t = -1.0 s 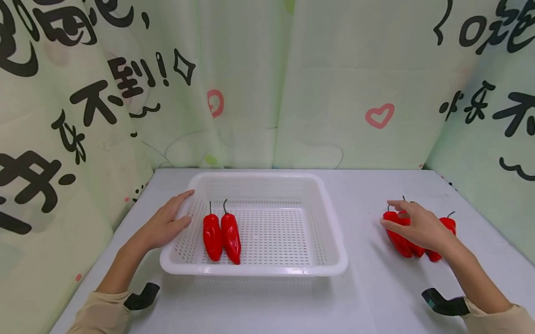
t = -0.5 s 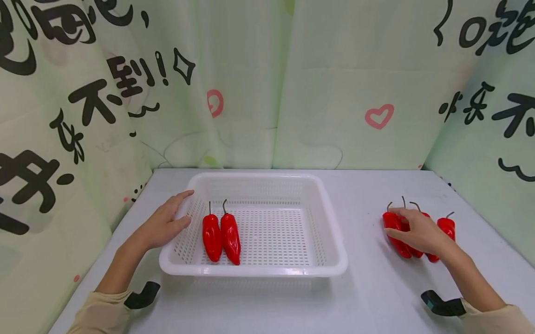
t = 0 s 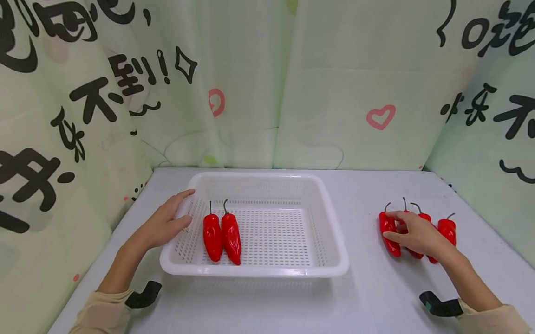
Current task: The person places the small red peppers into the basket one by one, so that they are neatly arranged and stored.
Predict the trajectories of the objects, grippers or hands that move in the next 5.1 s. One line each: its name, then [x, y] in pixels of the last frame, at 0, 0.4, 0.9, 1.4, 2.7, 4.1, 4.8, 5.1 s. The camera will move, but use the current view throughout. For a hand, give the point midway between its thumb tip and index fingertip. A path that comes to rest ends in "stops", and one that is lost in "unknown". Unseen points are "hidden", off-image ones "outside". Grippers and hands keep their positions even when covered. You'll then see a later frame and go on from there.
small red pepper: [390, 233] [384, 233] [381, 231] [382, 223] [369, 202] [341, 190] [325, 184] [318, 182]
right hand: [391, 225] [385, 226] [381, 226] [382, 217] [369, 196] [342, 184] [326, 180] [321, 177]

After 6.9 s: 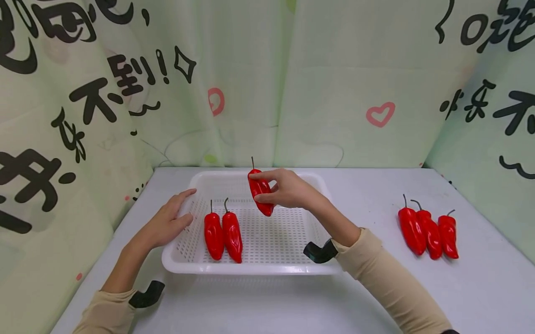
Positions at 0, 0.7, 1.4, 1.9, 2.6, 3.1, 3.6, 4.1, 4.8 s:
small red pepper: [261, 192] [249, 208] [250, 224] [249, 230] stops
right hand: [262, 190] [249, 207] [250, 222] [251, 225] [251, 217] [255, 200] [266, 179] [280, 171] [304, 172]

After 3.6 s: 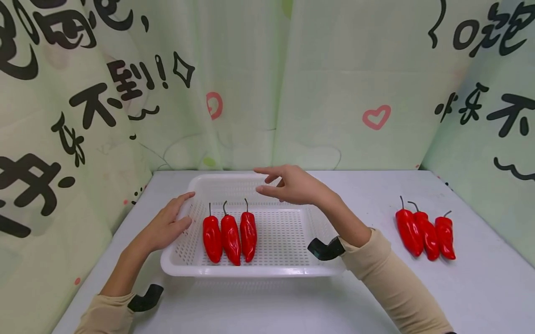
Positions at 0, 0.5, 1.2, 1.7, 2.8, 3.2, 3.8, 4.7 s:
right hand: [264, 182] [278, 173] [302, 174] [316, 181] [343, 195] [347, 201] [360, 206] [380, 212]

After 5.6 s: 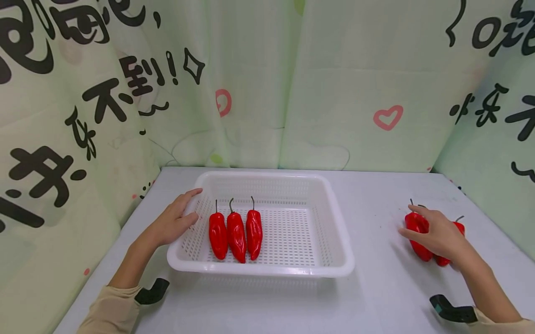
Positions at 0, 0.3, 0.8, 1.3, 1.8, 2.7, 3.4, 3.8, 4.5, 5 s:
small red pepper: [419, 236] [418, 236] [408, 231] [399, 230] [394, 227] [378, 215] [366, 205] [355, 201] [333, 195] [311, 192]
right hand: [411, 220] [413, 222] [409, 226] [404, 227] [399, 222] [383, 211] [371, 201] [362, 197] [340, 190] [318, 188]

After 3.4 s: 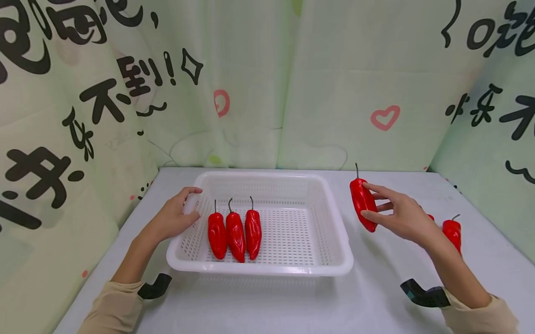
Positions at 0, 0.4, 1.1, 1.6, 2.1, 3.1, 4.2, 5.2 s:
small red pepper: [364, 204] [354, 200] [332, 194] [310, 191] [302, 192] [284, 190] [271, 218] [267, 232]
right hand: [369, 200] [360, 196] [338, 190] [317, 187] [308, 187] [289, 187] [275, 216] [275, 220]

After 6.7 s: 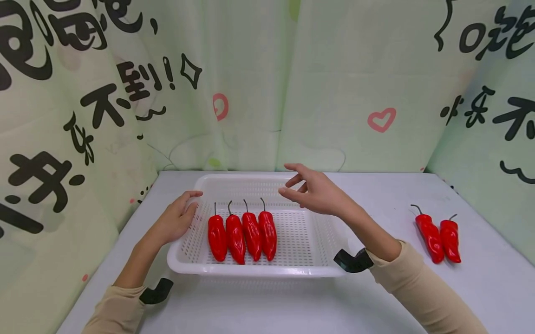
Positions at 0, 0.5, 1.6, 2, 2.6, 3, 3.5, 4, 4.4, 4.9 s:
right hand: [290, 180] [302, 179] [326, 191] [334, 194] [349, 202] [359, 203] [368, 206] [380, 212] [391, 215] [406, 217]

